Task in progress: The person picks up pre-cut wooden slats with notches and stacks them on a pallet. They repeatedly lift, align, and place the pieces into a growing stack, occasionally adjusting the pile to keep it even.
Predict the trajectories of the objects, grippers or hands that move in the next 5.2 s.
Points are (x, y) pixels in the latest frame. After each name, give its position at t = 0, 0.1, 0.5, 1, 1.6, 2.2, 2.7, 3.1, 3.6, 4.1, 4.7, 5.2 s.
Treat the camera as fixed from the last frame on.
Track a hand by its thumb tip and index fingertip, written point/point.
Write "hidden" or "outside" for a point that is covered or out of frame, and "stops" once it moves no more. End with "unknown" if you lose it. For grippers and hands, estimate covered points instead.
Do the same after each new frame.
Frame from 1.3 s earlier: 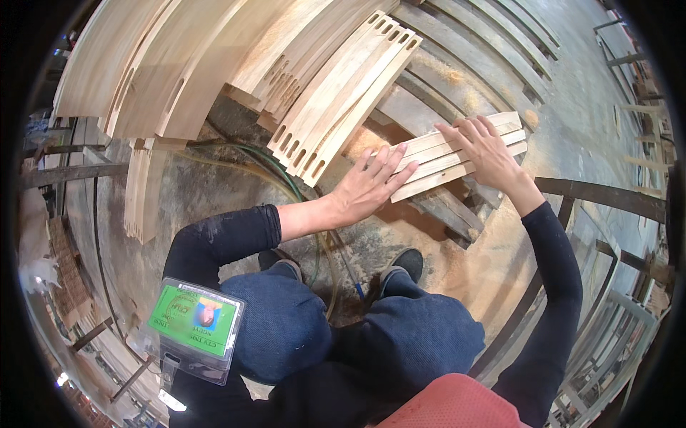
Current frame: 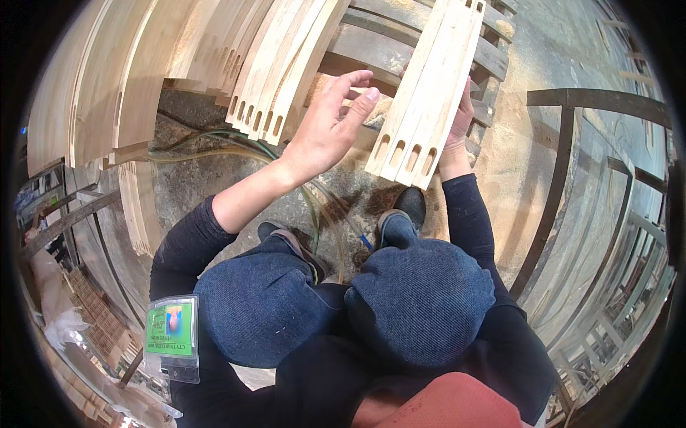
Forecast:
bundle of slotted wooden slats: (429, 91) (425, 92) (326, 48) (272, 31) (267, 37) stops
bundle of slotted wooden slats: hidden hidden hidden outside outside outside outside outside (440, 52) (442, 41) (420, 53) (426, 30)
left hand: (376, 96)/(371, 76) (393, 112)/(377, 82) (337, 63)/(261, 19) (271, 46)/(252, 9) outside unknown
right hand: (467, 78)/(435, 58) (465, 80)/(429, 59) (362, 15)/(337, 23) (408, 39)/(401, 35) (441, 70)/(441, 64) (432, 74)/(437, 71) (440, 74)/(445, 71) (448, 66)/(455, 58) (463, 62)/(432, 18) (476, 38)/(422, 0) (437, 66)/(373, 37) (451, 26)/(377, 5)

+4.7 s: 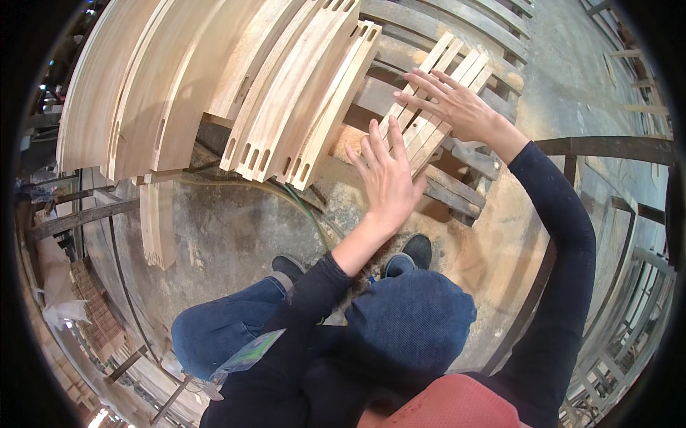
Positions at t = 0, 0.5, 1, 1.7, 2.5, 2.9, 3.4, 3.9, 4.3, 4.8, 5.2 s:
bundle of slotted wooden slats: (434, 109) (441, 92) (422, 92) (412, 107) (378, 119) (385, 115) (385, 115) (385, 115) hidden hidden hidden
left hand: (420, 175)/(389, 119) (418, 156)/(396, 87) (416, 156)/(386, 98) (387, 112)/(403, 117) (330, 100)/(323, 85) (345, 67)/(343, 54) (175, 309)/(196, 285) outside outside (110, 409)/(116, 402) unknown
right hand: (449, 119)/(393, 93) (464, 83)/(399, 65) (433, 134)/(393, 91) (455, 96)/(412, 87) (402, 103)/(401, 99) (424, 106)/(420, 109) (445, 136)/(436, 175) unknown

